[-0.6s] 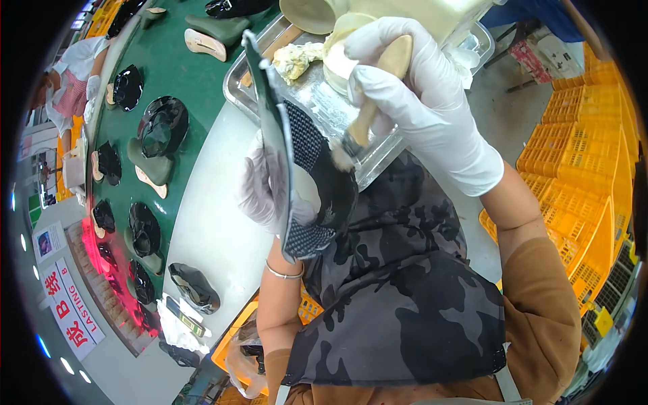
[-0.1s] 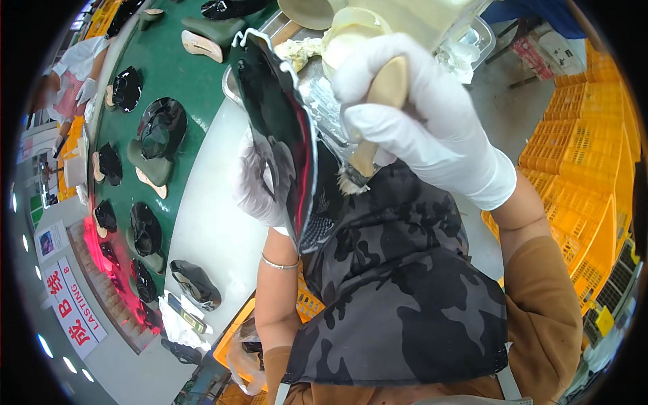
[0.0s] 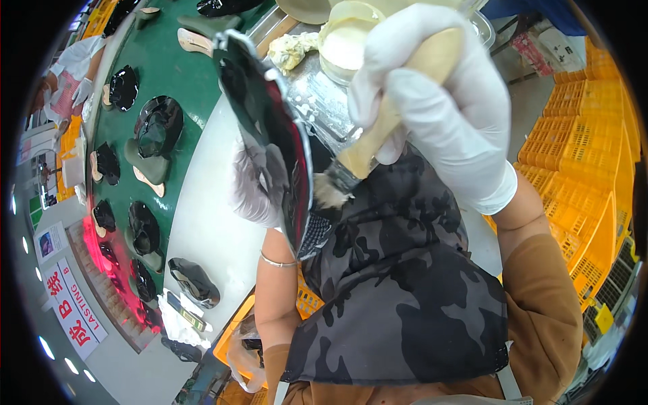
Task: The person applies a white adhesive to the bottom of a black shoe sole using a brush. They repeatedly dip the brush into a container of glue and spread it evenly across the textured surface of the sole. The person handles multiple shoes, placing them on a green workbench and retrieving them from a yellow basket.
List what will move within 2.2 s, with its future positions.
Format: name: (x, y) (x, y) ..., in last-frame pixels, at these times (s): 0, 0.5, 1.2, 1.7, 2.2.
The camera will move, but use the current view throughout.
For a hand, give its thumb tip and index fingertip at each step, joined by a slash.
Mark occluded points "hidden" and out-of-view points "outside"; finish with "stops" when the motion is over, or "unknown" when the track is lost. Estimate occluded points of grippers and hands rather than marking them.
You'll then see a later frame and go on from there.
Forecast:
black shoe upper with mesh lining: (277, 147) (279, 148) (286, 139) (250, 134) (265, 117)
wooden-handled glue brush: (387, 119) (401, 120) (393, 103) (388, 20) (403, 33)
left hand: (260, 159)/(226, 143) (263, 169)/(216, 155) (269, 158)/(220, 144) (253, 170)/(229, 145) (283, 149)/(258, 112)
right hand: (395, 75)/(384, 54) (404, 124)/(400, 73) (389, 99)/(380, 60) (414, 2)/outside (439, 42)/(430, 34)

